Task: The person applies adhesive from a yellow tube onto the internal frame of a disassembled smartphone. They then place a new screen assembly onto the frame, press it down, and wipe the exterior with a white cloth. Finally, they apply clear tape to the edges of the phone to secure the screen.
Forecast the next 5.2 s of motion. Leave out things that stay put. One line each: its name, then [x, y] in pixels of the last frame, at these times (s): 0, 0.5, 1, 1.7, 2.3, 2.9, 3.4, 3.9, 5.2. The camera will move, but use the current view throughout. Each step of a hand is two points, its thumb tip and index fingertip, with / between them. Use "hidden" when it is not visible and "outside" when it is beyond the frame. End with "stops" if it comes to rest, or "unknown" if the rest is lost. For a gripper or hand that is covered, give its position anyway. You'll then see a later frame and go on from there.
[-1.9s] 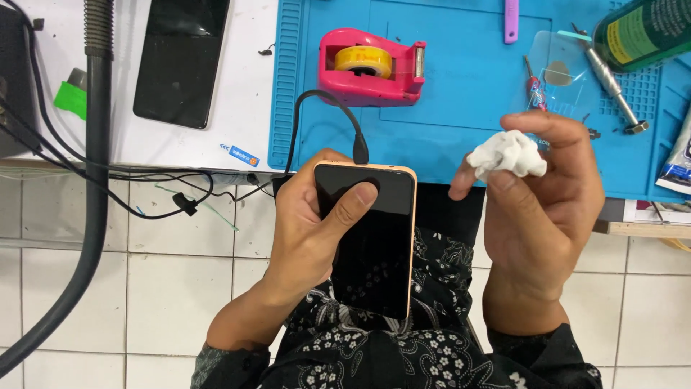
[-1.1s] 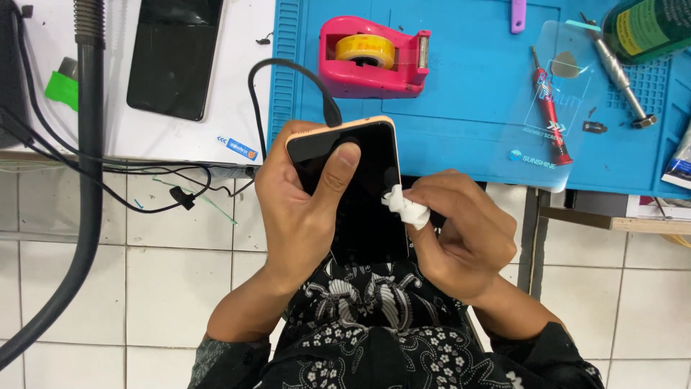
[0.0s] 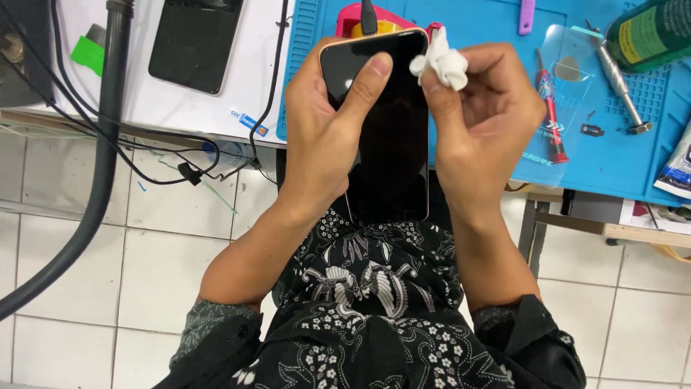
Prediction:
rose-gold smartphone with charging cable: [381, 128] [373, 98] [358, 100] [366, 140] [376, 158] [354, 161] [343, 155] [328, 150] [344, 161]
crumpled white cloth: [441, 63] [428, 79] [425, 112] [420, 105] [419, 87] [405, 87] [401, 132] [395, 162] [408, 159]
left hand: [384, 59]/[378, 54] [359, 15]/[358, 10] [339, 12]/[341, 2] [349, 73]/[343, 73] [363, 107]/[349, 109] [338, 106]/[325, 112] [324, 104]/[310, 111] [305, 100]/[291, 109] [335, 124]/[315, 130]
right hand: [429, 68]/[445, 71] [416, 84]/[433, 90] [414, 119]/[429, 121] [407, 113]/[428, 114] [407, 94]/[429, 99] [393, 104]/[413, 108] [394, 145]/[411, 150] [389, 169]/[409, 175] [400, 162]/[418, 170]

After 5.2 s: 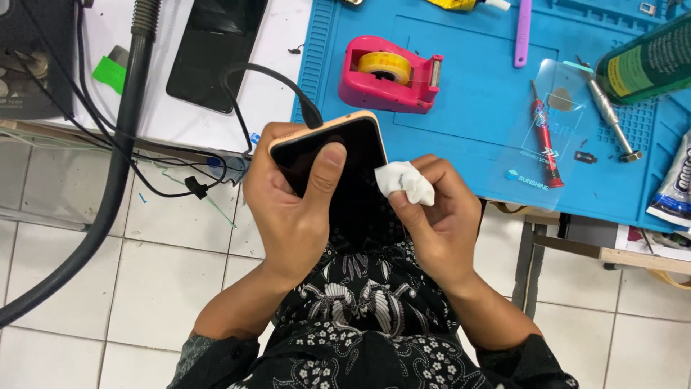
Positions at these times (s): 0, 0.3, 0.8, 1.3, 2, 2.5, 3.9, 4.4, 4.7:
rose-gold smartphone with charging cable: [345, 184] [376, 209] [359, 204] [352, 200] [369, 204] [364, 198] [389, 213] [380, 205] [384, 201]
crumpled white cloth: [405, 183] [426, 139] [412, 167] [412, 182] [424, 173] [422, 188] [445, 153] [477, 89] [477, 89]
left hand: [338, 150]/[319, 154] [368, 177]/[348, 174] [348, 171]/[329, 174] [343, 167]/[322, 169] [365, 171]/[348, 172] [359, 163]/[339, 166] [386, 181]/[363, 182] [368, 146]/[360, 151] [376, 147]/[369, 149]
right hand: [398, 186]/[414, 193] [415, 153]/[432, 156] [399, 179]/[414, 182] [400, 192]/[413, 194] [411, 183]/[422, 186] [406, 194]/[418, 198] [436, 163]/[432, 160] [477, 133]/[515, 54] [482, 174]/[484, 124]

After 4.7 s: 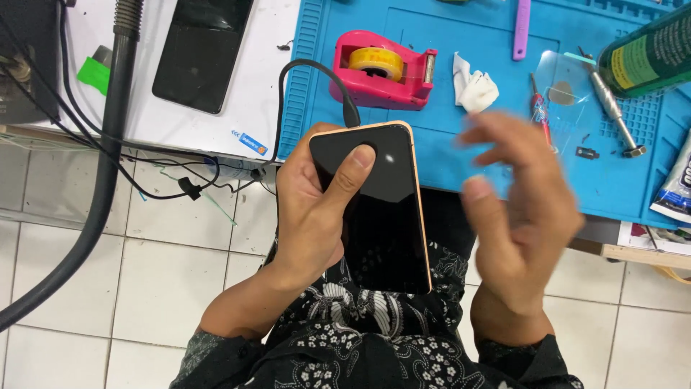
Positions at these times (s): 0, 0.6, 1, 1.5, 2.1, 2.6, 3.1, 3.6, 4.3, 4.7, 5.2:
rose-gold smartphone with charging cable: [375, 207] [380, 224] [385, 233] [387, 235] [363, 166] [368, 181] [269, 199] [259, 215] [301, 178] [303, 163] [307, 163]
pink tape dispenser: [383, 72] [383, 72] [383, 72] [383, 72] [383, 72] [383, 72] [383, 72] [383, 72] [380, 74] [374, 83] [376, 86]
left hand: [365, 151]/[359, 152] [377, 185]/[360, 186] [379, 183]/[368, 189] [384, 181]/[374, 187] [339, 105]/[334, 110] [355, 137]/[340, 140] [236, 100]/[254, 100] [247, 155]/[256, 127] [274, 110]/[277, 120] [276, 96]/[283, 106] [282, 98]/[284, 111]
right hand: [476, 179]/[477, 125] [426, 161]/[435, 187] [515, 122]/[466, 108] [485, 122]/[477, 174] [450, 216]/[425, 191] [421, 183]/[436, 222] [424, 126]/[429, 109] [263, 305]/[253, 234] [403, 114]/[408, 46] [415, 79]/[412, 81] [441, 93]/[452, 104]

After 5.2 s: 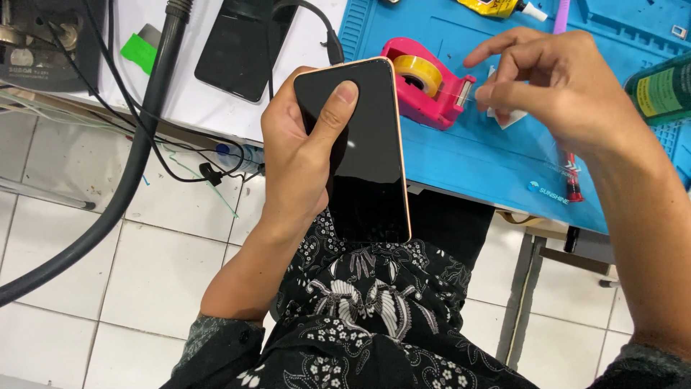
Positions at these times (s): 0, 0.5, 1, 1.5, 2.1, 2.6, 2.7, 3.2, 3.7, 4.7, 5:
rose-gold smartphone with charging cable: [360, 151] [363, 149] [376, 165] [407, 231] [382, 152] [376, 144] [377, 145] [379, 144] [373, 129] [401, 121] [397, 117]
pink tape dispenser: [425, 85] [423, 77] [423, 77] [423, 77] [431, 86] [429, 90] [429, 89] [433, 99] stops
strip of clear tape: [475, 95] [424, 185] [409, 177] [413, 174] [417, 169] [408, 162] [410, 161] [412, 162] [408, 141] [446, 132] [444, 130]
strip of clear tape: hidden hidden hidden hidden hidden [467, 87] [480, 88] [491, 87] [483, 119] [463, 195] [457, 198]
left hand: [348, 85]/[342, 99] [363, 87]/[355, 93] [378, 105]/[365, 110] [417, 130]/[433, 139] [364, 74]/[375, 71] [355, 67]/[368, 61] [356, 68]/[369, 63] [361, 70]/[370, 66] [345, 60]/[348, 52] [381, 62]/[369, 49] [377, 59]/[361, 55]
right hand: [483, 99]/[493, 111] [442, 177]/[445, 190] [390, 185]/[446, 176] [412, 223]/[433, 237] [476, 73]/[457, 72] [477, 78]/[477, 86] [491, 79]/[493, 90] [492, 85]/[508, 79] [559, 97]/[639, 3] [471, 186]/[482, 156] [470, 194]/[485, 146]

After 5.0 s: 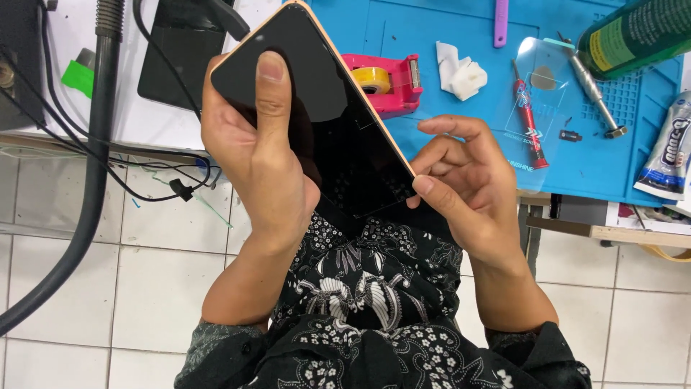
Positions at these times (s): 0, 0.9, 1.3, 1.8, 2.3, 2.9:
rose-gold smartphone with charging cable: [322, 113] [312, 112] [309, 115] [320, 122] [306, 118] [303, 114]
strip of clear tape: [364, 121] [357, 121] [350, 122] [369, 135] [351, 127] [352, 121]
left hand: [269, 60]/[266, 56] [253, 68]/[256, 63] [246, 65]/[244, 54] [271, 73]/[270, 70] [240, 65]/[238, 56] [250, 46]/[253, 45]
right hand: [417, 180]/[426, 129] [408, 177]/[417, 123] [405, 178]/[418, 109] [401, 167]/[398, 127] [429, 177]/[419, 134] [421, 187]/[418, 194]

